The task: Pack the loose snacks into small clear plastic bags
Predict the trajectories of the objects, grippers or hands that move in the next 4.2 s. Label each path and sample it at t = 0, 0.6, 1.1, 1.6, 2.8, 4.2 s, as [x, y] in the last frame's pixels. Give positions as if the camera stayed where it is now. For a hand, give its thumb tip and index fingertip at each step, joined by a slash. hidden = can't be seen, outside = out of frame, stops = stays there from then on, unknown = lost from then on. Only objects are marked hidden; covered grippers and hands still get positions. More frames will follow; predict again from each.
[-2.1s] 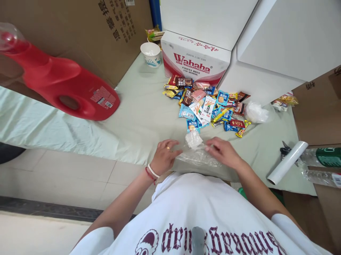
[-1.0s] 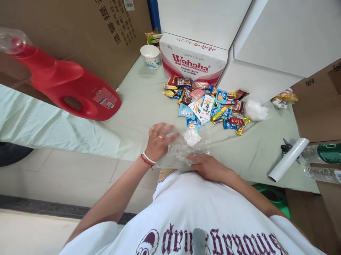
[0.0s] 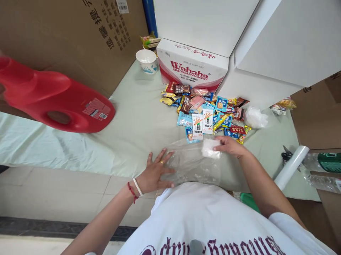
clear plastic film sheet: [192, 163] [213, 146] [201, 156] [201, 156] [181, 149] [193, 155]
light blue snack packet: [221, 104] [221, 104] [220, 102] [216, 105] [194, 156] [190, 158]
small clear plastic bag: [210, 148] [222, 127] [231, 129] stops
left hand: [173, 179]/[175, 173] [204, 148]/[208, 140] [188, 176]/[187, 155] [187, 180]/[183, 152] [166, 156]/[164, 158] [183, 156]/[188, 152]
right hand: [212, 149]/[214, 146] [225, 128]/[224, 125] [208, 110]/[211, 108] [213, 113]/[216, 103] [213, 145]/[212, 145] unknown

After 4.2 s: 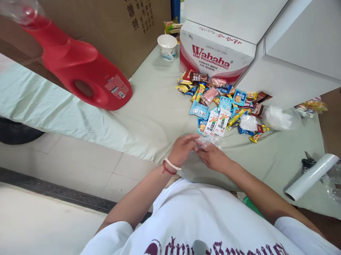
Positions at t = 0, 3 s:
clear plastic film sheet: [205, 142] [309, 108]
light blue snack packet: [202, 144] [309, 109]
paper cup with blue print: [168, 47] [199, 133]
left hand: [194, 143]/[199, 139] [184, 145]/[195, 146]

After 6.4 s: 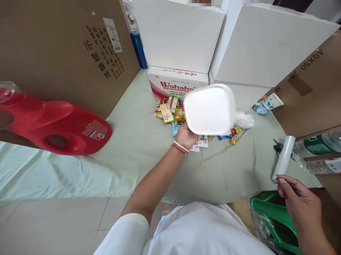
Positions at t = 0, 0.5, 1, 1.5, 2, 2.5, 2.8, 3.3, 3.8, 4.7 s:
white square bowl: [209, 110] [279, 128] [274, 122] [270, 118] stops
small clear plastic bag: [223, 128] [223, 128] [223, 128] [221, 131] [217, 141] [222, 133] stops
small clear plastic bag: hidden hidden hidden hidden [199, 150] [202, 145] [198, 153] [209, 153] [215, 161] [196, 159]
white snack packet: [197, 125] [197, 125] [194, 129] [187, 138] stops
white snack packet: [202, 141] [202, 141] [195, 133] stops
left hand: [195, 121]/[197, 122] [217, 159]/[222, 154] [194, 141]/[199, 136] [199, 152]/[201, 151] [196, 145]/[195, 149] [197, 152]/[198, 155] [198, 155]/[194, 148] [189, 148]/[188, 152] [190, 139]/[186, 144] [177, 152]/[178, 151]
right hand: [279, 177]/[277, 173] [290, 148]/[292, 147] unknown

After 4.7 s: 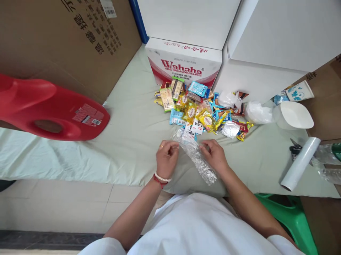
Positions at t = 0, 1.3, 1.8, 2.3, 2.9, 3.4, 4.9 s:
small clear plastic bag: [197, 156] [206, 169] [203, 162] [201, 156] [197, 156] [199, 154] hidden
left hand: [177, 147]/[178, 146] [199, 157]/[198, 160] [193, 141]/[192, 141] [189, 138]/[187, 140] [181, 131]/[182, 137] [179, 131]/[179, 138] [178, 171]/[183, 172]
right hand: [201, 148]/[200, 146] [202, 143]/[199, 140] [206, 142]/[207, 140] [209, 145]/[208, 141] [214, 162]/[199, 148] [201, 150]/[199, 147] unknown

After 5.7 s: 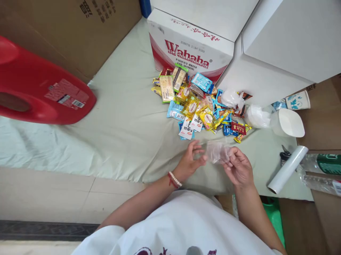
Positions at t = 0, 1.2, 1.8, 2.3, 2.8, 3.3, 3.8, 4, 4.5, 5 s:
small clear plastic bag: [217, 152] [208, 146] [217, 152] [213, 153] [210, 159] [211, 158] [210, 159] [210, 152] [219, 176] hidden
left hand: [207, 156]/[201, 144] [174, 168]/[168, 173] [215, 148]/[211, 150] [211, 150]/[211, 150] [209, 150]/[210, 150] [203, 145]/[203, 147] [194, 136]/[191, 141] [198, 139]/[198, 140] [203, 152]/[198, 143] [186, 151]/[182, 149]
right hand: [231, 154]/[229, 156] [234, 143]/[234, 144] [225, 151]/[220, 152] [227, 152]/[222, 146] [217, 152]/[215, 148] [217, 148]/[215, 146] [223, 141]/[223, 140] [227, 142]/[227, 142] [238, 196]/[241, 195] [255, 160]/[261, 165]

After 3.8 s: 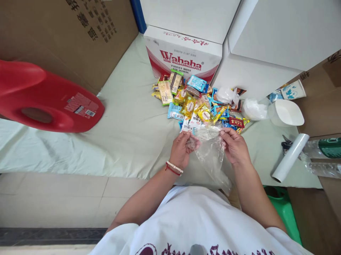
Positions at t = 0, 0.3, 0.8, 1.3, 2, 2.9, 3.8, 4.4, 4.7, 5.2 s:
small clear plastic bag: [209, 150] [209, 144] [221, 168] hidden hidden hidden hidden hidden hidden hidden
small clear plastic bag: hidden hidden hidden hidden [218, 144] [204, 139] [204, 143] [199, 142] [196, 143] [196, 157]
left hand: [192, 131]/[191, 136] [195, 132]/[197, 135] [202, 145]/[197, 138] [187, 146]/[184, 145] [207, 141]/[209, 148] [205, 144]/[200, 146] [207, 146]/[202, 148] [186, 137]/[182, 140] [184, 138]/[180, 141] [188, 147]/[184, 151]
right hand: [220, 132]/[221, 132] [223, 133]/[224, 134] [241, 184]/[243, 183] [255, 149]/[261, 154] [221, 143]/[218, 146] [207, 144]/[205, 142] [208, 144]/[206, 142] [216, 149]/[216, 141] [209, 150]/[207, 150] [201, 151]/[200, 150]

